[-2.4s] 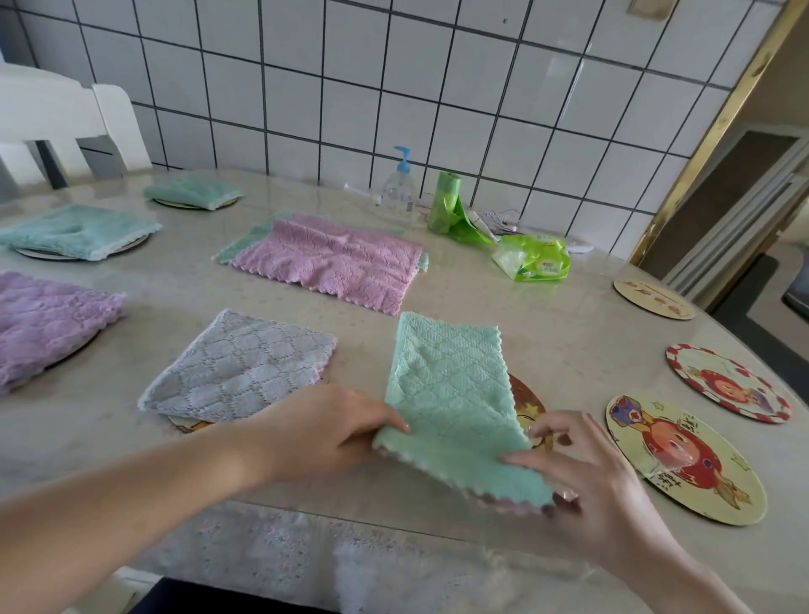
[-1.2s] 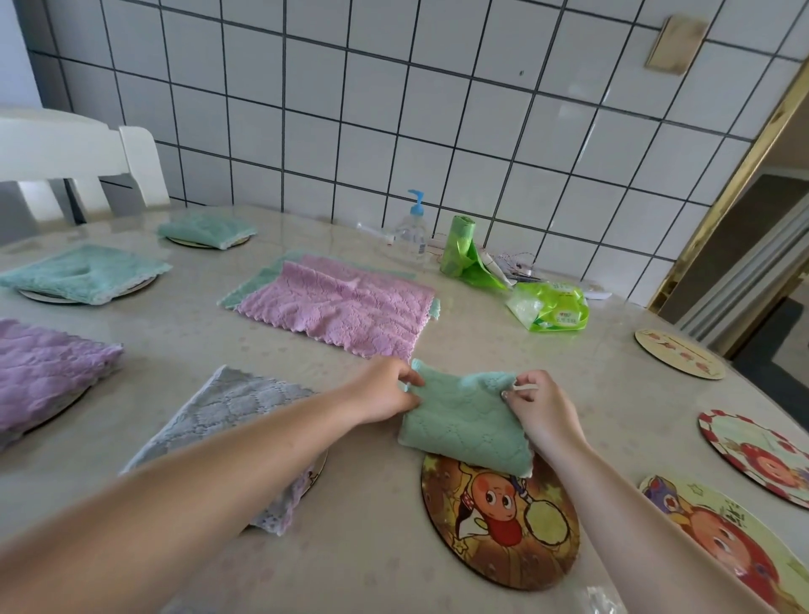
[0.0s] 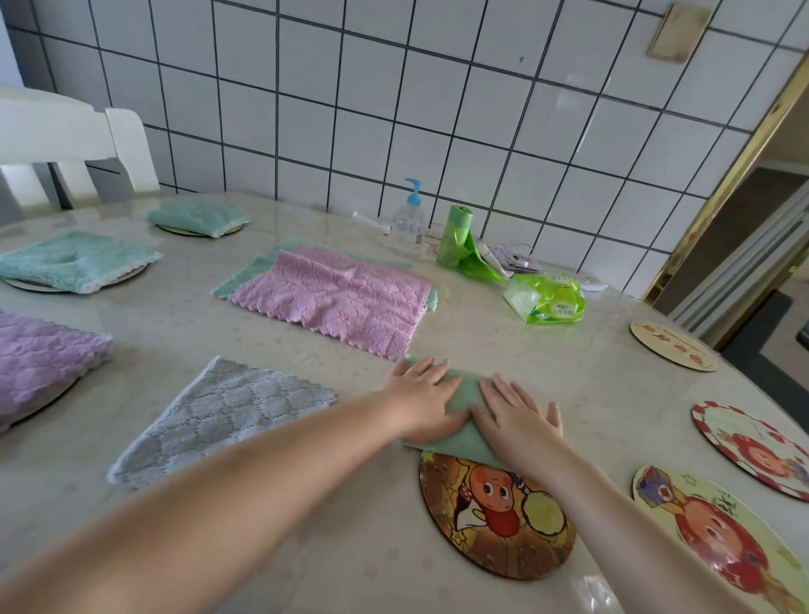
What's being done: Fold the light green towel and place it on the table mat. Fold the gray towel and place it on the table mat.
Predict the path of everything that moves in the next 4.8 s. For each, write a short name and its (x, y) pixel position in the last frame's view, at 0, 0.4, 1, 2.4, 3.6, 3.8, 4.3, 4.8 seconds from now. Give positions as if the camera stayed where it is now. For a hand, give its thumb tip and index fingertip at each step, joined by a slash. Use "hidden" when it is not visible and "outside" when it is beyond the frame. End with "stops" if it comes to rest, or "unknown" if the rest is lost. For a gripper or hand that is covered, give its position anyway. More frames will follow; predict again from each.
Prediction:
light green towel: (463, 418) (460, 412) (495, 424) (484, 500) (500, 441) stops
gray towel with lilac-pink reverse: (335, 299) (335, 299) (335, 299) (335, 299) (376, 227) (387, 225) (472, 238) (638, 255)
left hand: (471, 407)/(460, 367) (427, 395)/(412, 347) (451, 404)/(453, 371) (430, 429)/(434, 379) (312, 208)/(321, 227) (323, 194)/(322, 217) (400, 186)/(412, 185) (545, 220)/(537, 224)
right hand: (474, 400)/(482, 373) (505, 408)/(516, 379) (538, 413)/(538, 392) (464, 442)/(476, 397) (455, 266)/(447, 244) (482, 258)/(485, 252) (582, 226)/(578, 235) (747, 254)/(751, 258)

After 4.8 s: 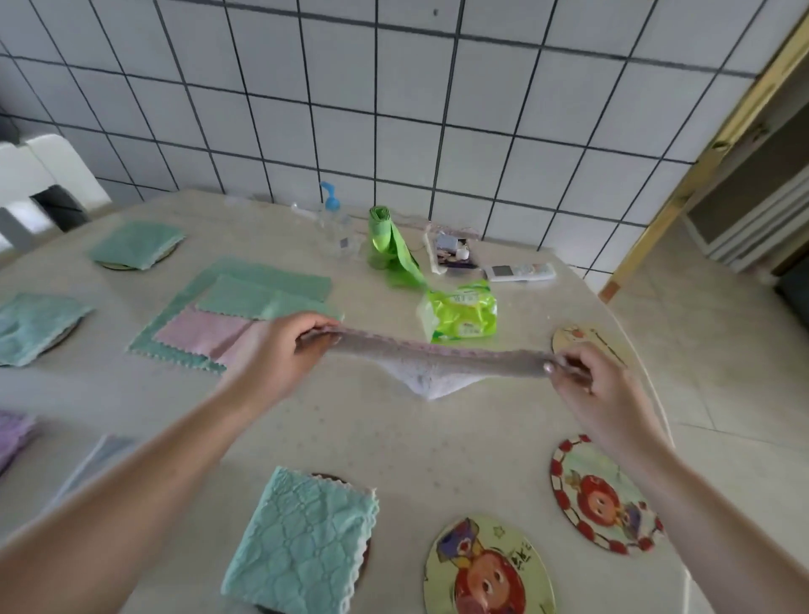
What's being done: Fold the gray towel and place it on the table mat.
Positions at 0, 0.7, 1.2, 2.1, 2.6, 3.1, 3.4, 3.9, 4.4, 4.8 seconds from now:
gray towel with lilac-pink reverse: (436, 362) (447, 445) (441, 440) (443, 438) (432, 438) (438, 435) (461, 448) (464, 451) (460, 460) (465, 470)
left hand: (335, 337)/(340, 330) (361, 418)/(359, 419) (359, 412)/(356, 412) (436, 467)/(425, 422) (445, 516)/(450, 502) (435, 490)/(437, 488) (392, 447)/(406, 442) (418, 436)/(425, 410) (415, 505)/(434, 484) (396, 526)/(423, 512)
right hand: (545, 368)/(547, 373) (520, 426)/(522, 437) (505, 414)/(506, 420) (467, 465)/(476, 431) (438, 407)/(434, 397) (449, 406)/(452, 403) (476, 419)/(464, 377) (492, 440)/(481, 398) (497, 512)/(493, 472) (512, 528)/(489, 517)

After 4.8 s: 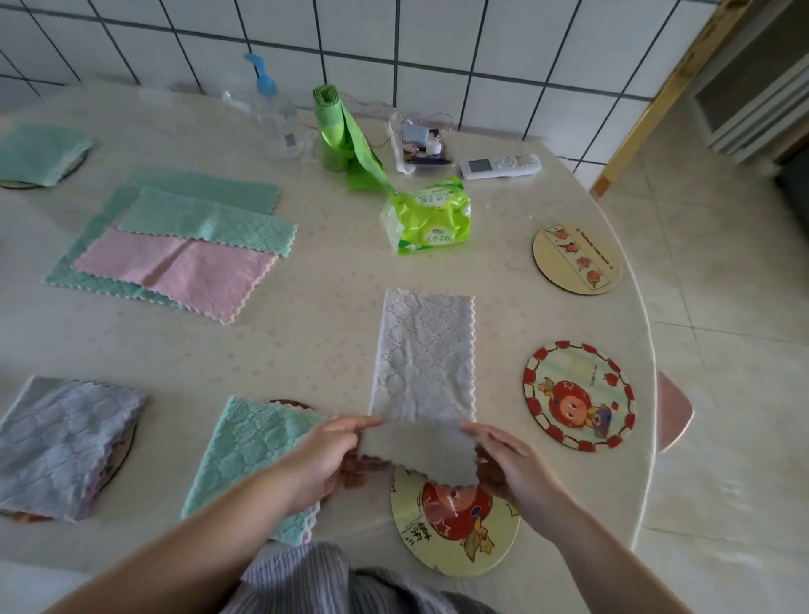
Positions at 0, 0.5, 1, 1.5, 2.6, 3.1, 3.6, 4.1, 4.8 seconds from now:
gray towel with lilac-pink reverse: (425, 386) (432, 346) (431, 337) (429, 333) (427, 333) (432, 360) (459, 479) (457, 501) (457, 461)
left hand: (359, 442)/(387, 427) (391, 361)/(378, 378) (395, 310)/(393, 320) (394, 299)/(383, 303) (386, 321)/(380, 312) (393, 343)/(391, 345) (413, 455)/(410, 450) (408, 477)/(410, 461) (204, 380)/(209, 373)
right hand: (479, 437)/(455, 428) (475, 387)/(474, 385) (475, 323)/(467, 329) (473, 310)/(474, 308) (474, 338)/(476, 317) (468, 352)/(466, 355) (503, 465)/(497, 470) (505, 490)/(507, 490) (300, 380)/(288, 379)

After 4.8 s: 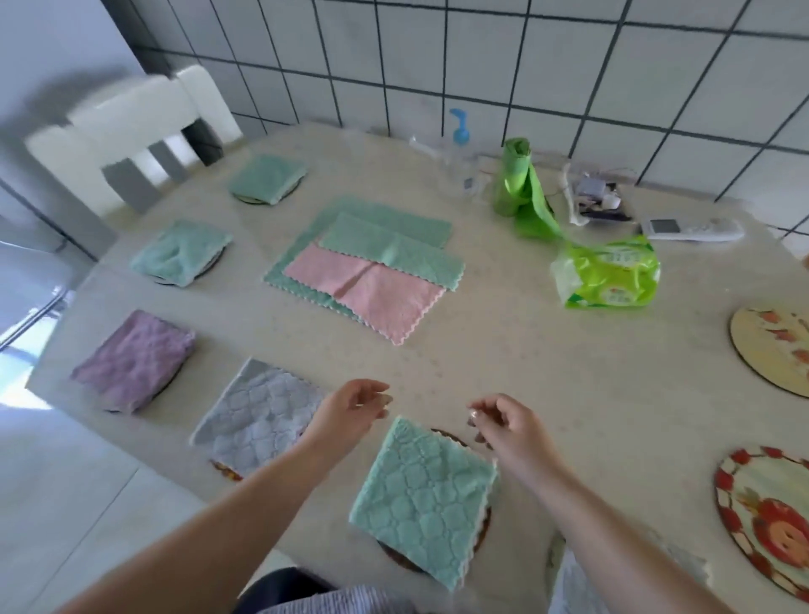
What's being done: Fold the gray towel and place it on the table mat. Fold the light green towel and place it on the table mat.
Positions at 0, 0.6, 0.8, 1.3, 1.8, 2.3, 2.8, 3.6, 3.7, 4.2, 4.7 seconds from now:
light green towel with pink reverse: (375, 273) (375, 273) (370, 270) (372, 258) (445, 299) (583, 302) (601, 326) (563, 403) (557, 404) (544, 393) (540, 392)
left hand: (386, 396)/(389, 390) (358, 356)/(388, 336) (358, 353)/(389, 329) (381, 307)/(391, 285) (346, 244)/(367, 237) (456, 242)/(499, 237) (495, 239)/(527, 242) (479, 406)/(488, 399) (476, 405)/(482, 398) (479, 335)/(467, 344) (474, 333)/(461, 337)
right hand: (472, 417)/(467, 414) (379, 368)/(384, 345) (375, 362)/(386, 332) (402, 324)/(404, 285) (531, 312)/(520, 270) outside outside (705, 444)/(709, 439) (692, 435)/(693, 429) (652, 370)/(657, 380) (637, 349)/(646, 356)

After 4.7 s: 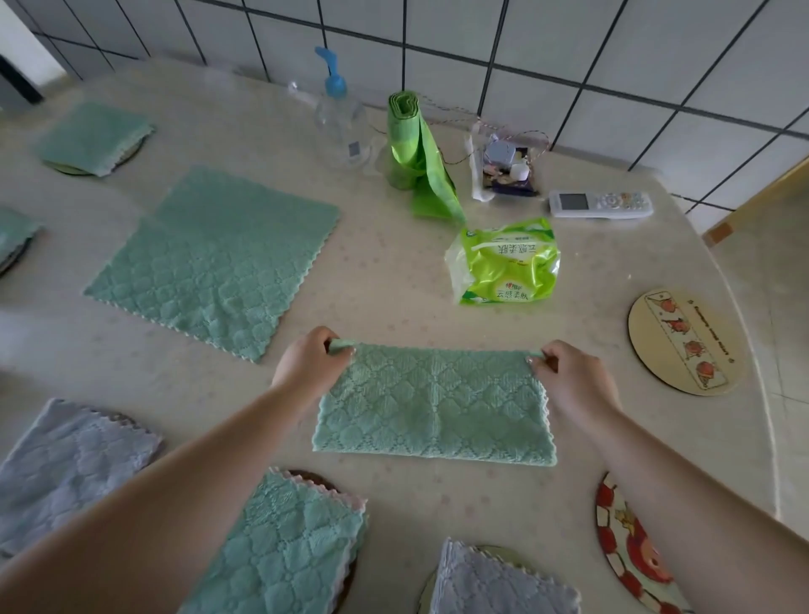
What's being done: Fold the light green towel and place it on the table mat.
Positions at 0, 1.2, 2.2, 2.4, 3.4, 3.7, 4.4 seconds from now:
light green towel with pink reverse: (434, 404) (431, 402) (417, 390) (418, 394) (411, 409) (410, 399) (411, 389)
left hand: (352, 346)/(340, 350) (436, 468)/(440, 463) (365, 457)/(386, 436) (364, 465)/(385, 439) (363, 424)/(357, 440) (367, 399)/(364, 416) (393, 412)/(394, 385)
right hand: (532, 356)/(542, 362) (446, 358)/(433, 353) (464, 416)/(468, 399) (467, 419)/(475, 406) (464, 417)/(469, 430) (464, 393)/(465, 405) (442, 397)/(438, 361)

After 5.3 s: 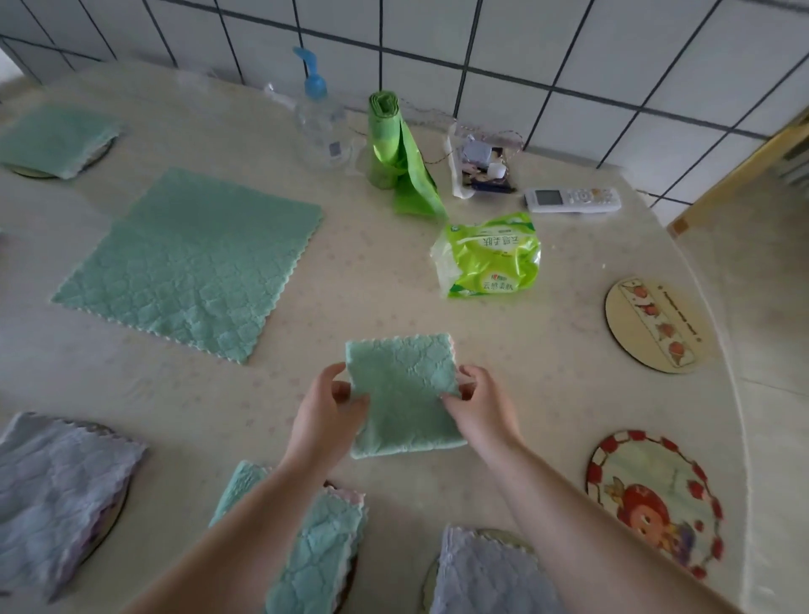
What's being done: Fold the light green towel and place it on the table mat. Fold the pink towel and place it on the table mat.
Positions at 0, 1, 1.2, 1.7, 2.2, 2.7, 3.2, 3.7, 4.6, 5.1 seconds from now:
light green towel with pink reverse: (404, 395) (647, 556) (665, 531) (660, 509) stops
pink towel with green reverse: (193, 261) (193, 261) (193, 261) (193, 261) (193, 261) (193, 261) (193, 261) (193, 261) (300, 294) (423, 397)
left hand: (364, 391)/(344, 360) (592, 531)/(624, 527) (617, 510)/(647, 498) (622, 497)/(624, 465) (632, 535)/(627, 476) (508, 509)/(511, 486) (245, 436)/(261, 422) (205, 381)/(209, 345) (189, 379)/(191, 335) (256, 431)/(254, 418)
right hand: (440, 390)/(456, 365) (711, 589)/(696, 573) (727, 577)/(710, 539) (730, 556)/(711, 515) (699, 559)/(692, 510) (644, 549)/(632, 514) (339, 467)/(329, 438) (224, 395)/(222, 358) (373, 391)/(361, 353) (658, 475)/(628, 451)

